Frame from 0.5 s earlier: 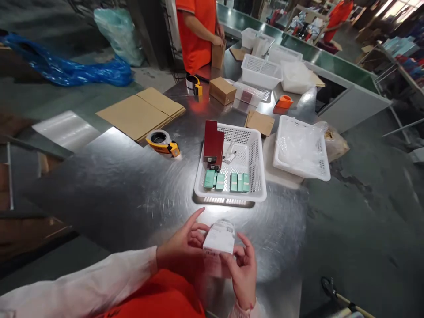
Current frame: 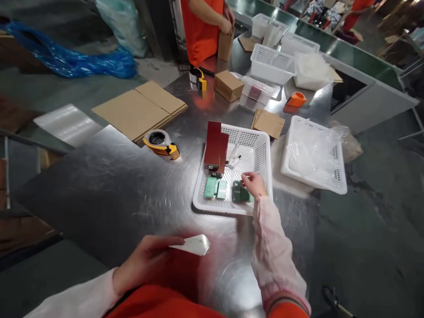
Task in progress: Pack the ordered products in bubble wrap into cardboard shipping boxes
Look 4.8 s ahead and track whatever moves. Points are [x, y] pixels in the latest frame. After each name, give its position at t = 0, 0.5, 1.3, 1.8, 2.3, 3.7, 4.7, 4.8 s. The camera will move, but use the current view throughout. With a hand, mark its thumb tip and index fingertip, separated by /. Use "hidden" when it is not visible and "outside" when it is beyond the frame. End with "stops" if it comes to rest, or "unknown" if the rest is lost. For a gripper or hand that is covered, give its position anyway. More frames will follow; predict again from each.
long white shipping label: [192, 245] [162, 201] [157, 190] [160, 204] [138, 230] [55, 249] [51, 278] [51, 277]
small clear-wrapped sample vial: [235, 160] [233, 160] [231, 160] [203, 172] hidden hidden hidden hidden
left hand: [179, 252]/[187, 246] [155, 213]/[151, 198] [149, 214]/[147, 189] [149, 232]/[153, 197] [92, 270]/[133, 220] outside/[56, 248] [31, 232]/[63, 223] [29, 232]/[62, 223]

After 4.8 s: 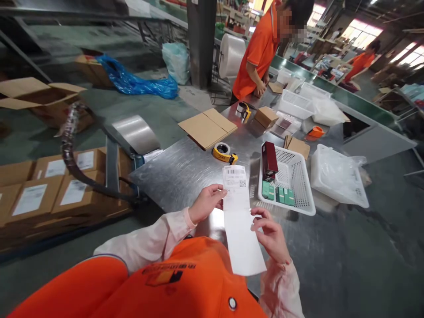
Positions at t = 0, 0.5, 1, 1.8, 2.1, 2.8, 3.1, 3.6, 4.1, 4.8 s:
long white shipping label: [239, 215] [240, 205] [246, 200] [259, 217] [258, 205] [235, 195] [239, 205] [242, 212] stops
left hand: [232, 191]/[228, 191] [232, 195]/[228, 194] [234, 212]/[233, 210] [238, 207]/[241, 207] [249, 232]/[250, 229] unknown
right hand: [251, 229]/[251, 231] [252, 221]/[256, 222] [257, 205]/[258, 205] [277, 199]/[276, 200] [277, 185]/[278, 189] [236, 217]/[233, 209] [237, 214]/[235, 207] [242, 209]/[241, 203] [242, 213]/[241, 205] [242, 213]/[242, 203]

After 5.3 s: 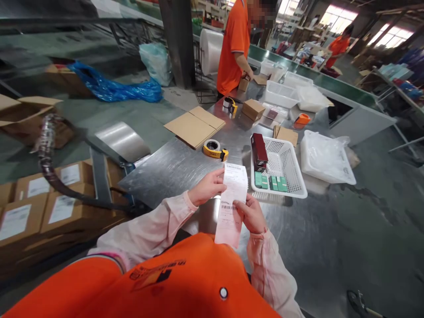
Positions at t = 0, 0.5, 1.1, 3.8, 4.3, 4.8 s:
long white shipping label: [232, 202] [232, 205] [232, 206] [238, 199] [236, 195] [234, 195]
left hand: [229, 191]/[236, 171] [228, 202]/[238, 182] [231, 203]/[238, 183] [236, 195]/[234, 179] [237, 194]/[231, 179] [230, 189]/[223, 176]
right hand: [232, 201]/[232, 194] [233, 201]/[233, 194] [234, 202]/[233, 195] [266, 173]/[268, 168] [276, 161]/[272, 162] [240, 199]/[233, 194]

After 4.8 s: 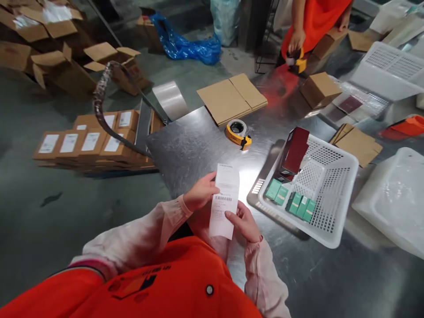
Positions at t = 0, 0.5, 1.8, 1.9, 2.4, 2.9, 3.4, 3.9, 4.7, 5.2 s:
long white shipping label: [225, 201] [231, 191] [232, 197] [232, 197] [233, 197] [233, 197] [233, 197] [233, 197] [234, 197] [228, 208]
left hand: [222, 193]/[226, 171] [229, 199]/[235, 196] [227, 212]/[236, 206] [228, 212]/[236, 205] [229, 211]/[236, 206] [230, 211]/[237, 207] [228, 212]/[236, 205] [228, 213]/[237, 208] [228, 211]/[237, 208] [224, 194]/[227, 183]
right hand: [227, 211]/[225, 199] [234, 208]/[234, 207] [241, 194]/[239, 193] [241, 193]/[239, 193] [241, 194]/[239, 193] [241, 193]/[239, 194] [242, 194]/[240, 194] [242, 194]/[241, 194] [242, 193]/[241, 193] [238, 215]/[235, 219]

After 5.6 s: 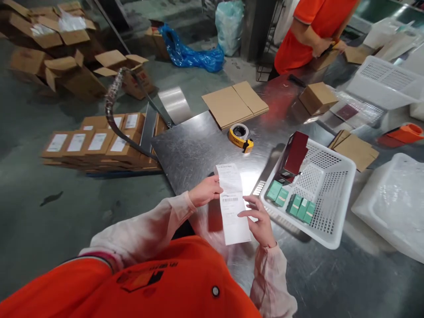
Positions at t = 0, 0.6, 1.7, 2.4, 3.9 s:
right hand: [242, 214]/[237, 216] [237, 215]/[232, 216] [234, 215]/[229, 215] [234, 215]/[229, 214] [289, 204]/[289, 206]

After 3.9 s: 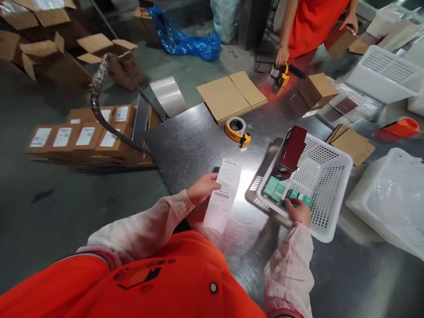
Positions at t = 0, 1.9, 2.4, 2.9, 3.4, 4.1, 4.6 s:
small clear-wrapped sample vial: [293, 174] [307, 177] [304, 177] [303, 173] [296, 176] stops
right hand: [286, 199]/[286, 201] [300, 177]/[298, 179] [311, 178]/[301, 175] [300, 172]/[297, 176] [293, 178]/[296, 178] [292, 179]/[296, 181] [290, 180]/[295, 181]

